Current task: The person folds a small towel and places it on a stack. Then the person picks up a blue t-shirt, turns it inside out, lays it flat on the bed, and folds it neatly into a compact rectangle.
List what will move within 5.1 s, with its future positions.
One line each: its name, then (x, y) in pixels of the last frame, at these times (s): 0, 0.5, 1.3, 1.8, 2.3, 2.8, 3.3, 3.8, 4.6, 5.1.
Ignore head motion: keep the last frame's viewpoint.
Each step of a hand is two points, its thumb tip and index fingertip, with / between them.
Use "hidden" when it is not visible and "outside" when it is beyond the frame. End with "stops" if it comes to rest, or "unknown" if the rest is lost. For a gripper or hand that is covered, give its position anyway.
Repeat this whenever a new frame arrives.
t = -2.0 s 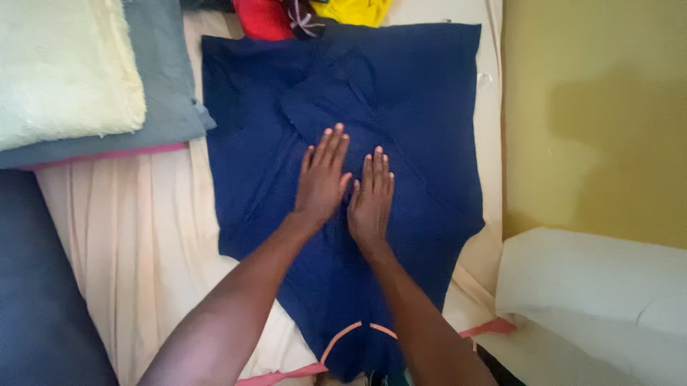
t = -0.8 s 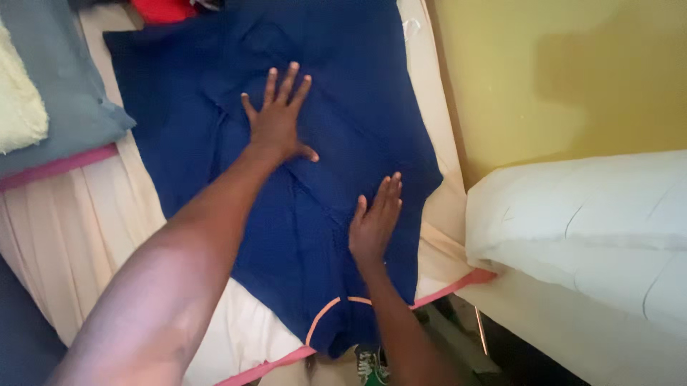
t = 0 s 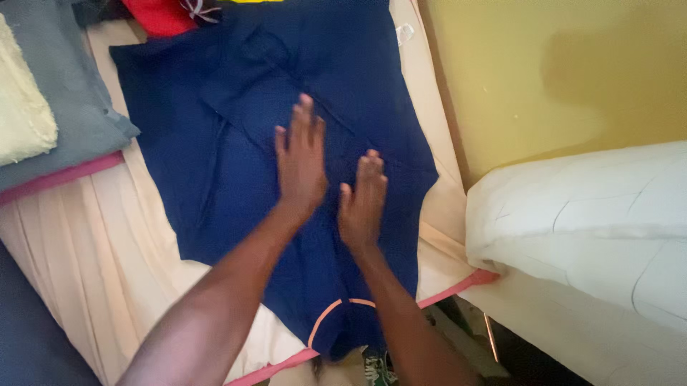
navy blue t-shirt: (298, 150) (298, 150) (298, 150) (298, 150) (288, 158) (293, 157) (287, 159) (309, 171) (286, 149) (299, 160)
left hand: (310, 153)/(316, 116) (385, 222)/(396, 185) (342, 194)/(337, 154) (261, 104)/(241, 64) (225, 78)/(213, 77) (220, 89)/(203, 87) (238, 102)/(223, 81) (295, 129)/(273, 89) (342, 299)/(321, 299) (334, 337)/(331, 314)
right hand: (345, 184)/(366, 158) (393, 230)/(407, 206) (365, 187)/(390, 165) (371, 194)/(399, 173) (292, 95)/(308, 85) (249, 68)/(260, 49) (270, 94)/(271, 72) (337, 185)/(347, 159) (372, 206)/(384, 200) (360, 329)/(367, 296)

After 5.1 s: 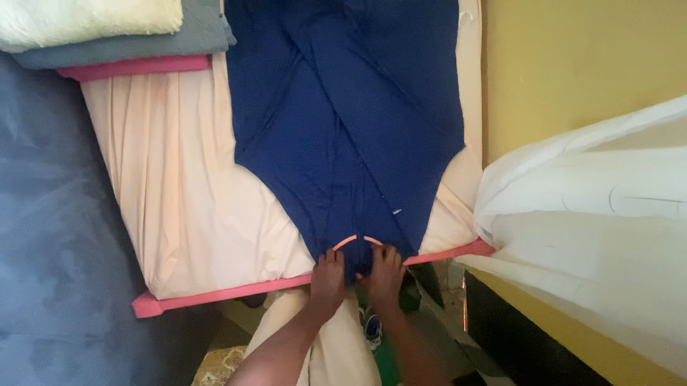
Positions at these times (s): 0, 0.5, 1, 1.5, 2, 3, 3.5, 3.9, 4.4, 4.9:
navy blue t-shirt: (349, 107) (345, 109) (350, 112) (350, 115) (341, 121) (346, 131) (344, 134) (333, 122) (305, 113) (295, 112)
left hand: (335, 277)/(337, 255) (335, 282)/(331, 278) (304, 220)/(298, 229) (296, 225)/(282, 231) (274, 201)/(253, 172) (341, 137)/(339, 123) (359, 167)/(357, 155) (339, 177)/(337, 167) (285, 187)/(283, 181) (244, 178)/(232, 175)
right hand: (362, 272)/(377, 244) (397, 276)/(405, 264) (329, 222)/(334, 231) (339, 220)/(345, 223) (304, 198)/(307, 172) (441, 137)/(461, 147) (442, 156)/(460, 153) (407, 149)/(417, 138) (313, 156)/(323, 137) (255, 166)/(263, 148)

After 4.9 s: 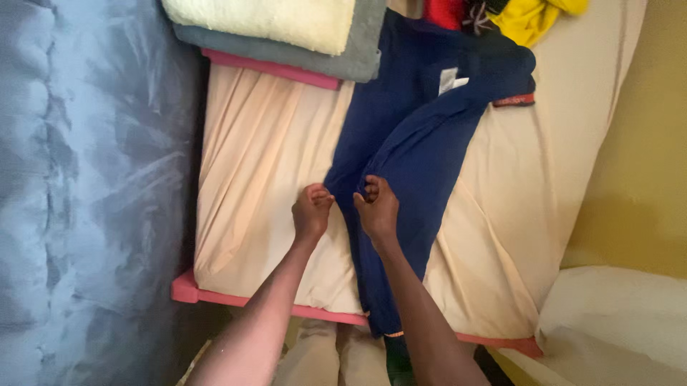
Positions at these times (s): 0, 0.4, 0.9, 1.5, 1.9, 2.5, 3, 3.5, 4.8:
navy blue t-shirt: (406, 155) (400, 154) (398, 154) (397, 150) (396, 147) (387, 175) (396, 164) (397, 162) (471, 158)
left hand: (332, 196)/(322, 188) (326, 189)/(324, 188) (325, 189)/(322, 188) (321, 188)/(321, 189) (316, 181)/(321, 186) (323, 184)/(310, 176) (404, 127)/(388, 104) (429, 88)/(410, 64) (406, 161)/(402, 152)
right hand: (355, 194)/(368, 179) (331, 187)/(343, 173) (329, 191)/(337, 177) (325, 187)/(329, 180) (327, 184)/(327, 178) (438, 172)/(450, 168) (457, 120)/(467, 121) (439, 103)/(444, 97) (560, 116)/(570, 101)

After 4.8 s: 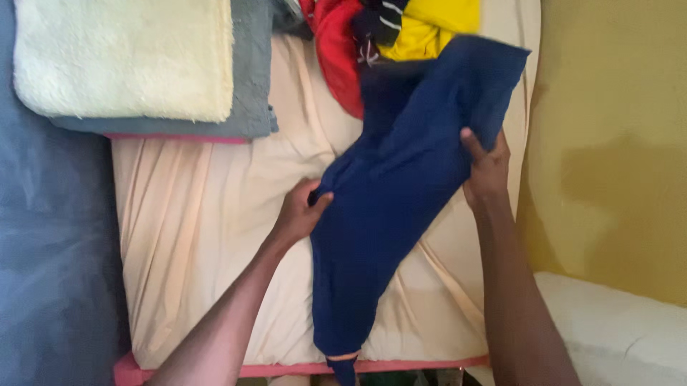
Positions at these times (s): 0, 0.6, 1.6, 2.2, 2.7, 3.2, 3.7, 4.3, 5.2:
navy blue t-shirt: (392, 182) (380, 183) (376, 198) (370, 218) (380, 223) (383, 201) (394, 198) (393, 193) (393, 180)
left hand: (328, 195)/(324, 185) (301, 252)/(301, 263) (338, 362)/(339, 343) (338, 373)/(335, 352) (396, 155)/(398, 146) (420, 111)/(417, 115) (432, 91)/(441, 83) (440, 129)/(428, 120) (375, 76)/(369, 74)
right hand: (461, 134)/(474, 113) (404, 233)/(424, 232) (342, 358)/(347, 344) (372, 350)/(398, 342) (433, 132)/(439, 109) (456, 129)/(458, 118) (469, 145)/(472, 113) (467, 128)/(473, 103) (410, 81)/(424, 46)

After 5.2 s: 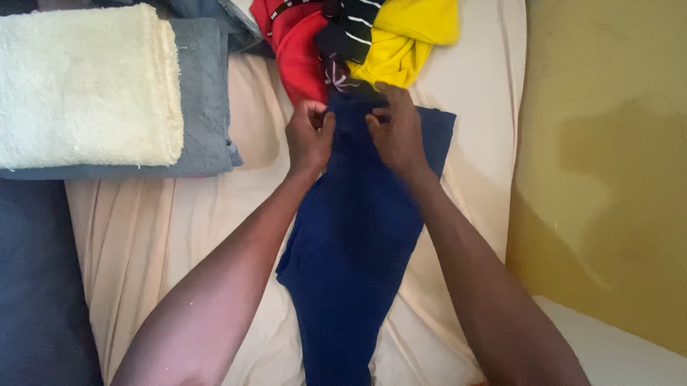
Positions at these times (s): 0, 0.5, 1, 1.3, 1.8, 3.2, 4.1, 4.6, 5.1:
left hand: (331, 112)/(325, 110) (338, 101)/(324, 104) (315, 225)/(304, 219) (295, 214)/(288, 216) (326, 286)/(322, 219) (323, 294)/(311, 209) (322, 291)/(308, 204) (344, 296)/(339, 263) (377, 188)/(378, 145)
right hand: (368, 118)/(380, 81) (364, 177)/(383, 142) (343, 248)/(354, 221) (342, 241)/(356, 215) (333, 260)/(325, 228) (338, 277)/(333, 244) (395, 154)/(416, 121) (339, 309)/(356, 280) (372, 214)/(385, 185)

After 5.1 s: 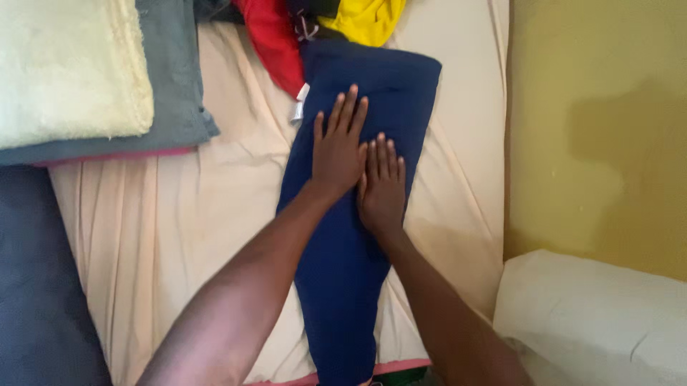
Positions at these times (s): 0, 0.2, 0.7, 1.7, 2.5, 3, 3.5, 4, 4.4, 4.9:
navy blue t-shirt: (349, 193) (349, 193) (358, 195) (359, 193) (357, 191) (350, 211) (336, 244) (350, 212) (350, 186) (356, 185)
left hand: (366, 145)/(361, 99) (363, 108)/(366, 84) (355, 65)/(351, 55) (356, 126)/(341, 75) (342, 341)/(313, 317) (332, 346)/(328, 329) outside/(298, 371) (325, 236)/(341, 243) (353, 150)/(334, 140) (379, 116)/(363, 91)
right hand: (363, 172)/(374, 142) (381, 126)/(394, 96) (421, 91)/(425, 85) (406, 110)/(427, 81) (365, 323)/(386, 319) (364, 351)/(360, 344) outside (388, 277)/(388, 248) (385, 156)/(389, 158) (395, 117)/(423, 105)

